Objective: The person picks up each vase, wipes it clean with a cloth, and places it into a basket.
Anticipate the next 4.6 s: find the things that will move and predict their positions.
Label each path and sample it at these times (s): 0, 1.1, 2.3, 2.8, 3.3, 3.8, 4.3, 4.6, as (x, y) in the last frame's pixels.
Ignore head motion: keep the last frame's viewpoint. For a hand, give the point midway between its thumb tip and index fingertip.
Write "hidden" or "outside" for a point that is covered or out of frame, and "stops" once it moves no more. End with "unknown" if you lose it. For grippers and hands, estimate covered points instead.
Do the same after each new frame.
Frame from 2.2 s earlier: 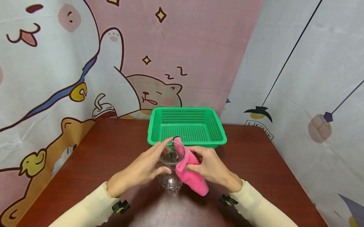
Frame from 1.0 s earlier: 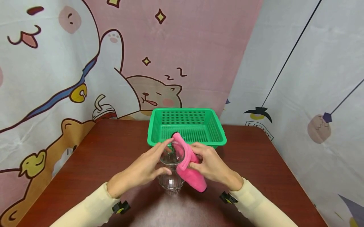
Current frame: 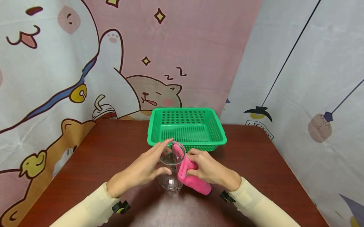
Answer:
pink cleaning cloth: (190, 175) (193, 183) (191, 176) (189, 172) (191, 164) (191, 165) (190, 167) (190, 171)
right hand: (187, 170) (189, 180) (187, 170) (187, 165) (192, 154) (191, 156) (189, 160) (188, 165)

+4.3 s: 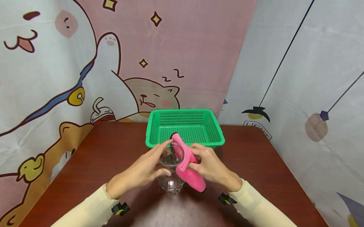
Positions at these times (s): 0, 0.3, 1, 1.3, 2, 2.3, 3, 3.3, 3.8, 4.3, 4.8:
pink cleaning cloth: (188, 168) (188, 172) (190, 178) (190, 180) (192, 184) (192, 184) (192, 184) (191, 181) (190, 178) (188, 174) (188, 170)
right hand: (187, 161) (186, 166) (187, 173) (188, 174) (191, 179) (192, 179) (190, 177) (187, 172) (186, 171) (186, 168) (186, 164)

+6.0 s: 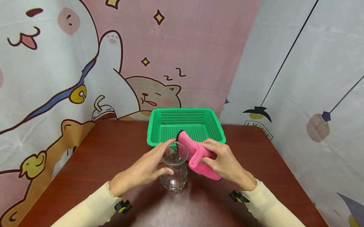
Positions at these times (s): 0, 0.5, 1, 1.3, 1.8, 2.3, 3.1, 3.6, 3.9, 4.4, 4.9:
pink cleaning cloth: (197, 158) (205, 159) (203, 163) (198, 176) (198, 178) (198, 177) (204, 174) stops
right hand: (200, 154) (210, 158) (208, 163) (199, 174) (195, 177) (195, 174) (208, 142) (210, 134) (210, 132) (212, 130) (213, 130)

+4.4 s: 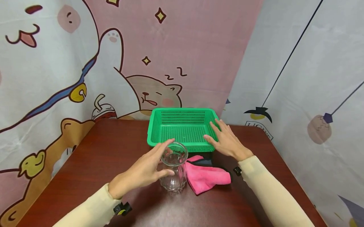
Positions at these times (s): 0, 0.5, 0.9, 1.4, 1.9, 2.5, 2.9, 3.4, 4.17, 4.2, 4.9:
clear glass vase: (174, 168) (174, 167) (174, 168) (174, 168) (174, 168) (173, 168) (173, 168) (174, 167) (175, 142) (175, 141) (178, 116)
left hand: (177, 157) (178, 157) (178, 157) (175, 155) (176, 162) (178, 168) (178, 168) (178, 166) (178, 144) (178, 142) (180, 121)

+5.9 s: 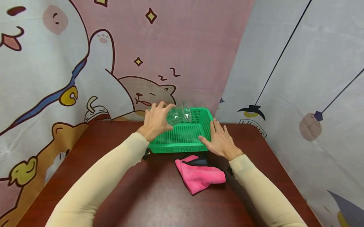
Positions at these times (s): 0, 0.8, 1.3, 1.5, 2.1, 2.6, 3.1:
clear glass vase: (178, 115) (181, 122) (181, 124) (182, 125) (183, 130) stops
left hand: (178, 117) (182, 123) (182, 124) (183, 125) (182, 128) (183, 130) (188, 126)

